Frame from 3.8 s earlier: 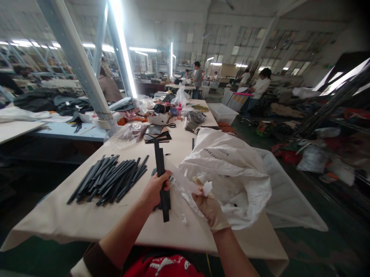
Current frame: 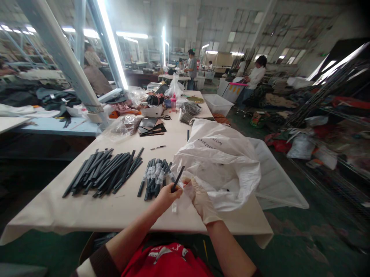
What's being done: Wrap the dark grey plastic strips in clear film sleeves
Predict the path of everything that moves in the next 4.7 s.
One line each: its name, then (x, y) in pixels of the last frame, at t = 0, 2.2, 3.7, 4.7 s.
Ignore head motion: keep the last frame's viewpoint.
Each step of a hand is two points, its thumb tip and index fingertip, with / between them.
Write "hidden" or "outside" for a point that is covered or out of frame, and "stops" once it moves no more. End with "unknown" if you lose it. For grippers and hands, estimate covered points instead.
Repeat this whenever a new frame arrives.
dark grey plastic strip: (173, 190) (153, 172) hidden hidden
clear film sleeve: (184, 192) (155, 166) hidden hidden
clear film sleeve: hidden hidden (166, 193) (150, 179)
left hand: (183, 191)/(180, 195) (157, 171)/(156, 177) (161, 187)/(167, 184) (134, 158)/(135, 158)

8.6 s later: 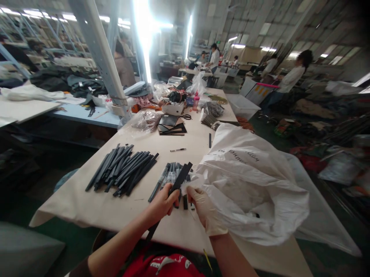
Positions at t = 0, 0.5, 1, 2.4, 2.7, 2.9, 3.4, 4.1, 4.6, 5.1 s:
dark grey plastic strip: (173, 193) (184, 216) (185, 206) (161, 181) (161, 181) (161, 181) (161, 181) (161, 181) hidden hidden
dark grey plastic strip: (170, 193) (177, 220) (173, 211) (152, 182) (159, 192) (189, 201) (226, 214) (222, 198) (213, 192) (205, 188)
clear film sleeve: (187, 189) (207, 195) (194, 197) (163, 176) (163, 176) (163, 176) (163, 176) (163, 176) hidden hidden
clear film sleeve: hidden hidden hidden hidden hidden (243, 193) (242, 213) (239, 200) (229, 200) (207, 212)
left hand: (178, 193)/(176, 197) (192, 226)/(186, 235) (186, 216)/(184, 212) (162, 176)/(161, 178) (175, 186)/(172, 187) (210, 201)/(204, 204) (247, 199)/(239, 210) (253, 205)/(241, 205) (241, 199)/(236, 198) (229, 197)/(227, 196)
right hand: (188, 188)/(189, 198) (217, 197)/(216, 206) (193, 217)/(186, 219) unknown

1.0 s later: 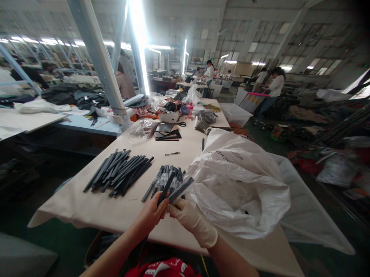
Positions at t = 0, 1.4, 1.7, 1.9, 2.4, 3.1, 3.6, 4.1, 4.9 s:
dark grey plastic strip: (172, 198) (154, 181) (154, 181) (154, 181) (154, 181) (154, 181) hidden hidden hidden
dark grey plastic strip: (160, 201) (146, 179) (153, 187) (179, 194) (213, 208) (209, 190) (199, 185) (191, 181) (157, 173)
clear film sleeve: (180, 190) (157, 176) (157, 176) (157, 176) (157, 176) (157, 176) hidden hidden hidden
clear film sleeve: hidden hidden hidden (229, 189) (225, 205) (221, 192) (213, 192) (190, 201) (178, 185)
left hand: (167, 200)/(167, 199) (154, 174)/(154, 176) (163, 180)/(162, 183) (192, 191)/(188, 195) (225, 189)/(219, 200) (226, 190)/(216, 192) (214, 185)/(213, 186) (203, 183)/(204, 184) (167, 169)/(166, 175)

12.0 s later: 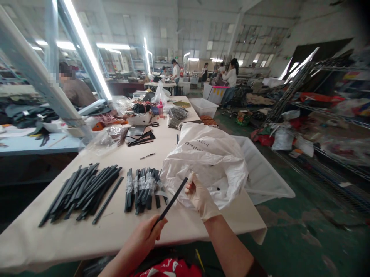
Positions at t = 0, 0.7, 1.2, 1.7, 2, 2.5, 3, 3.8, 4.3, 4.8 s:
dark grey plastic strip: (164, 213) (161, 195) (145, 207) (131, 192) (131, 189) (131, 189) (131, 189) hidden hidden hidden
dark grey plastic strip: (109, 200) (109, 200) (109, 200) (109, 200) (109, 200) (109, 200) (109, 200) (129, 195) (129, 197) (134, 217)
clear film sleeve: (190, 178) (172, 182) (153, 201) (132, 184) (132, 185) (132, 185) (132, 185) hidden hidden hidden
clear film sleeve: hidden hidden hidden (157, 190) (157, 190) (156, 190) (145, 193) (125, 185) (129, 191) (143, 181)
left hand: (163, 221)/(166, 226) (148, 203)/(150, 200) (138, 205)/(136, 215) (130, 183)/(130, 189) (133, 184)/(136, 185) (156, 191)/(153, 199) unknown
right hand: (192, 173)/(193, 180) (155, 200)/(155, 207) (151, 181)/(142, 183) (168, 201)/(168, 200) (162, 194)/(161, 192) (165, 194)/(161, 188) (148, 197)/(151, 203) (121, 191)/(123, 193) (128, 190)/(131, 196) (145, 177)/(147, 182)

